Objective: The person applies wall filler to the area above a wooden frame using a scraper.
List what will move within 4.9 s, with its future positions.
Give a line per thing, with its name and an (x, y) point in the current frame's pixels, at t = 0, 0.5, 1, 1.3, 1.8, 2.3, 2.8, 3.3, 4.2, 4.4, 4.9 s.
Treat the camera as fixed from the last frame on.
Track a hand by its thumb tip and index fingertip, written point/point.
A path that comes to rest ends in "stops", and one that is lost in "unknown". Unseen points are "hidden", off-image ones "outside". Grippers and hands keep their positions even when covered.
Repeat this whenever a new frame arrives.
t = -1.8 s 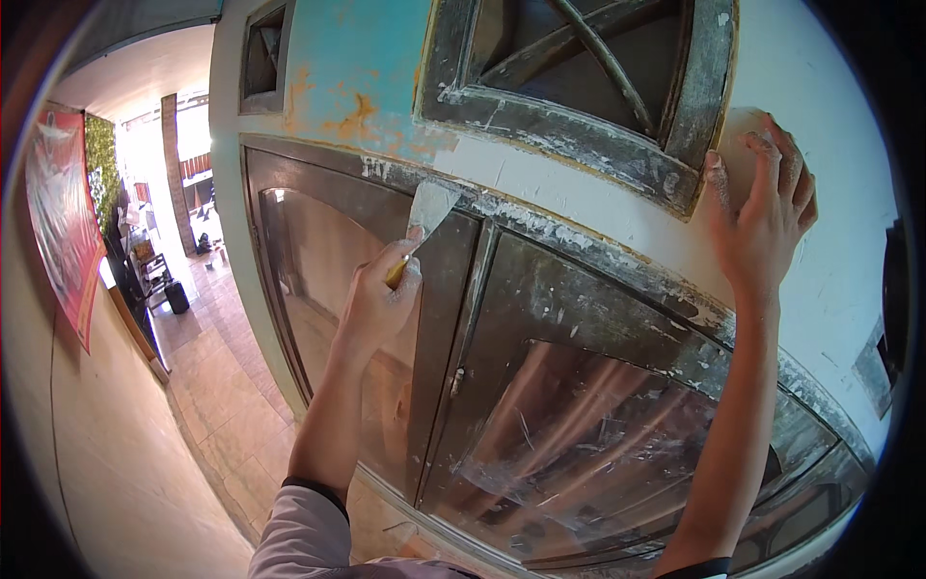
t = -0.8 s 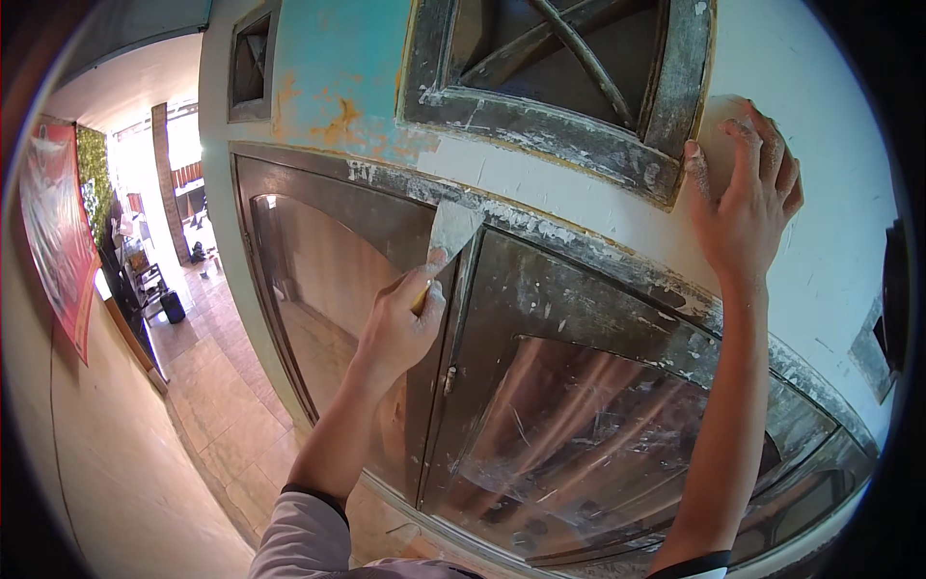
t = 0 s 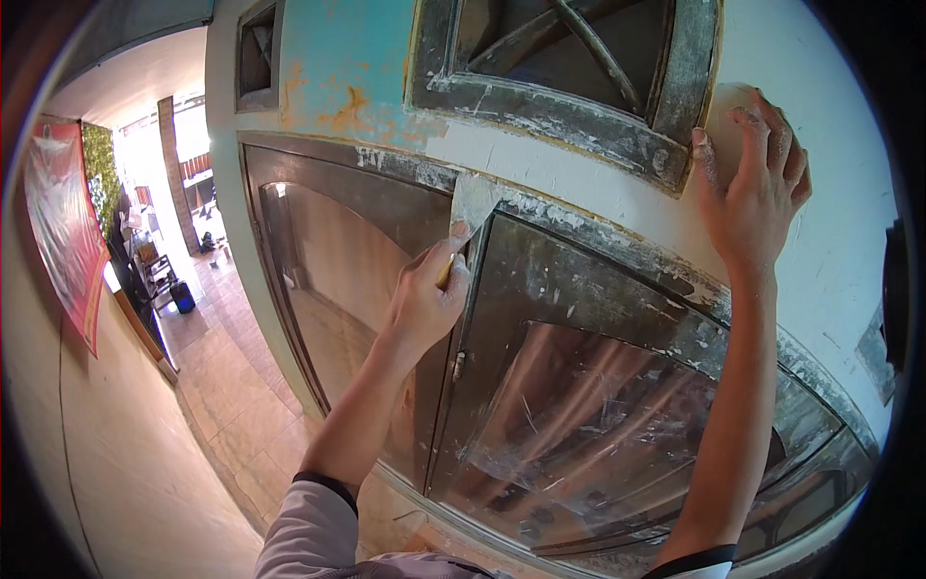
metal scraper with yellow handle: (464, 221) (467, 235) (474, 232) (484, 238) (497, 228) (506, 256) (507, 247) (530, 251) (568, 277) (579, 261) (528, 245)
left hand: (456, 267)/(463, 233) (456, 277)/(464, 242) (464, 277)/(472, 241) (472, 284)/(482, 245) (485, 276)/(494, 237) (495, 295)/(502, 268) (500, 293)/(506, 262) (519, 297)/(525, 262) (557, 323)/(561, 290) (562, 317)/(576, 278) (516, 294)/(519, 260)
right hand: (706, 133)/(737, 111) (705, 135)/(734, 113) (704, 134)/(734, 113) (703, 132)/(737, 108) (750, 169)/(771, 129) (749, 173)/(768, 138) (766, 165)/(786, 118) (769, 160)/(795, 118) (772, 159)/(794, 120) (774, 159)/(797, 121) (772, 159)/(788, 119)

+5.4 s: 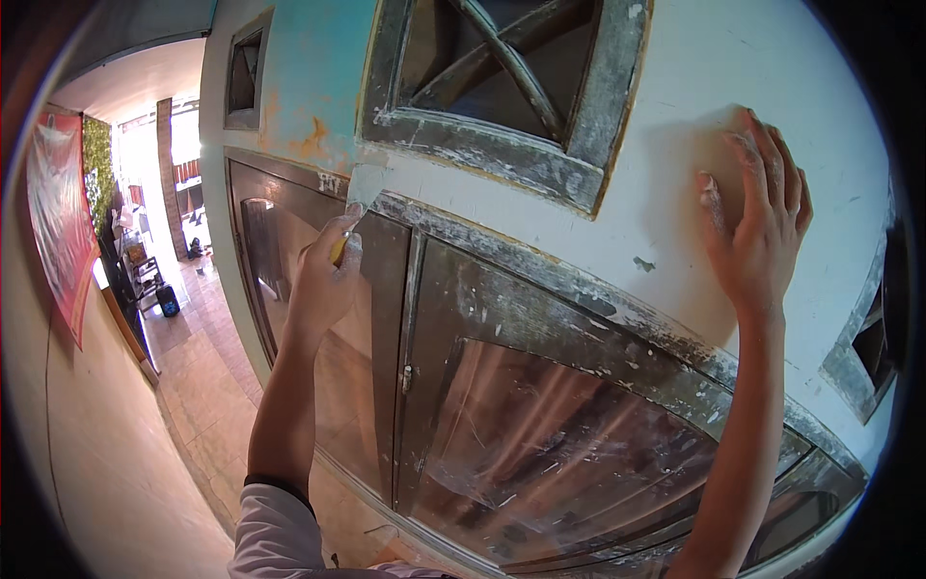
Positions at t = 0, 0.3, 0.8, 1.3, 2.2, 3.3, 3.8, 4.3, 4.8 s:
metal scraper with yellow handle: (359, 203) (359, 197) (367, 195) (368, 182) (378, 192) (393, 201) (402, 204) (409, 207) (415, 203)
left hand: (354, 240)/(355, 215) (352, 233)/(357, 209) (357, 236)/(363, 211) (360, 225)/(366, 198) (370, 235)/(375, 205) (382, 242)/(392, 211) (390, 246)/(400, 213) (397, 250)/(405, 218) (403, 244)/(412, 214)
right hand: (717, 177)/(731, 136) (672, 161)/(688, 110) (649, 145)/(661, 95) (654, 143)/(666, 95) (655, 144)/(671, 100) unknown

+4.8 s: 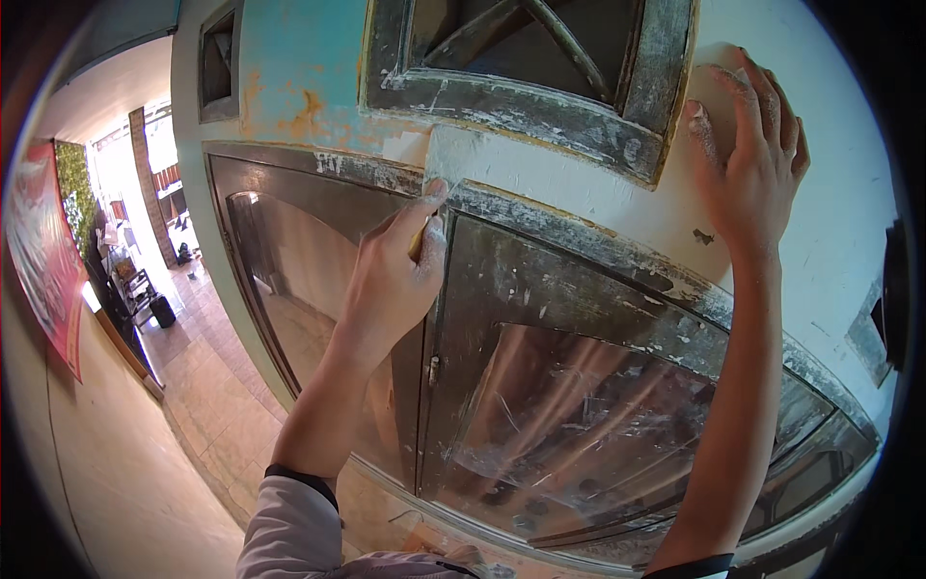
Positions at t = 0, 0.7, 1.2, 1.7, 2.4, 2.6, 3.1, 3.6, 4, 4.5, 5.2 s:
metal scraper with yellow handle: (443, 177) (459, 177) (472, 183) (478, 194) (495, 181) (490, 201) (505, 191) (509, 206) (519, 206) (413, 212) (353, 199)
left hand: (433, 225)/(440, 190) (450, 233)/(460, 189) (463, 239)/(472, 201) (467, 248)/(476, 212) (482, 240)/(494, 201) (482, 257)/(491, 216) (489, 255)/(501, 212) (498, 261)/(509, 222) (507, 263)/(520, 222) (413, 260)/(417, 224) (353, 243)/(355, 209)

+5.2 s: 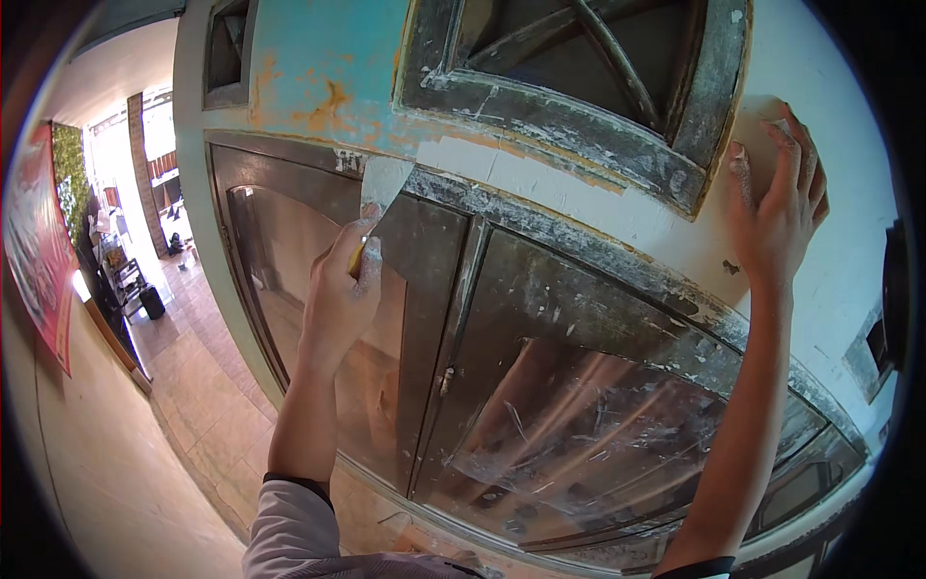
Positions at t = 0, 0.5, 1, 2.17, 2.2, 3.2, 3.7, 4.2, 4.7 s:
metal scraper with yellow handle: (375, 203) (380, 202) (383, 200) (385, 205) (387, 205) (395, 173) (388, 200) (397, 206) (400, 207)
left hand: (372, 249)/(376, 213) (376, 244)/(379, 212) (378, 241)/(381, 208) (378, 247)/(383, 213) (379, 247)/(384, 213) (388, 218)/(394, 185) (382, 243)/(386, 207) (389, 251)/(394, 217) (398, 249)/(401, 217)

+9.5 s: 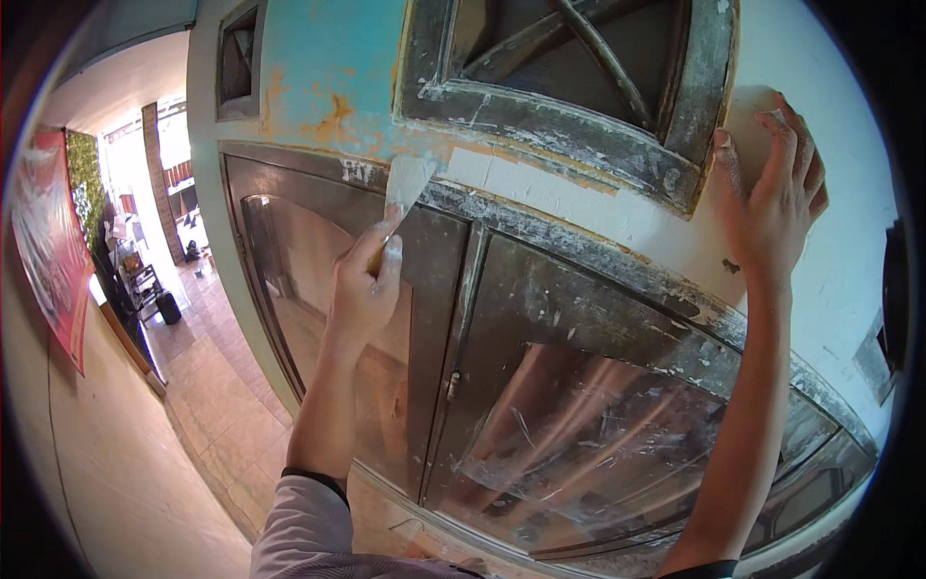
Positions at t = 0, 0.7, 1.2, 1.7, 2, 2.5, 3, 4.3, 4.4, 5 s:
metal scraper with yellow handle: (399, 203) (402, 214) (406, 213) (411, 215) (415, 195) (410, 212) (417, 214) (422, 213) (422, 206) (421, 221)
left hand: (395, 245)/(399, 213) (398, 254)/(401, 221) (396, 257)/(403, 227) (405, 254)/(407, 221) (409, 238)/(412, 204) (401, 257)/(407, 223) (412, 257)/(414, 222) (415, 258)/(419, 225) (416, 249)/(419, 216) (412, 267)/(418, 232)

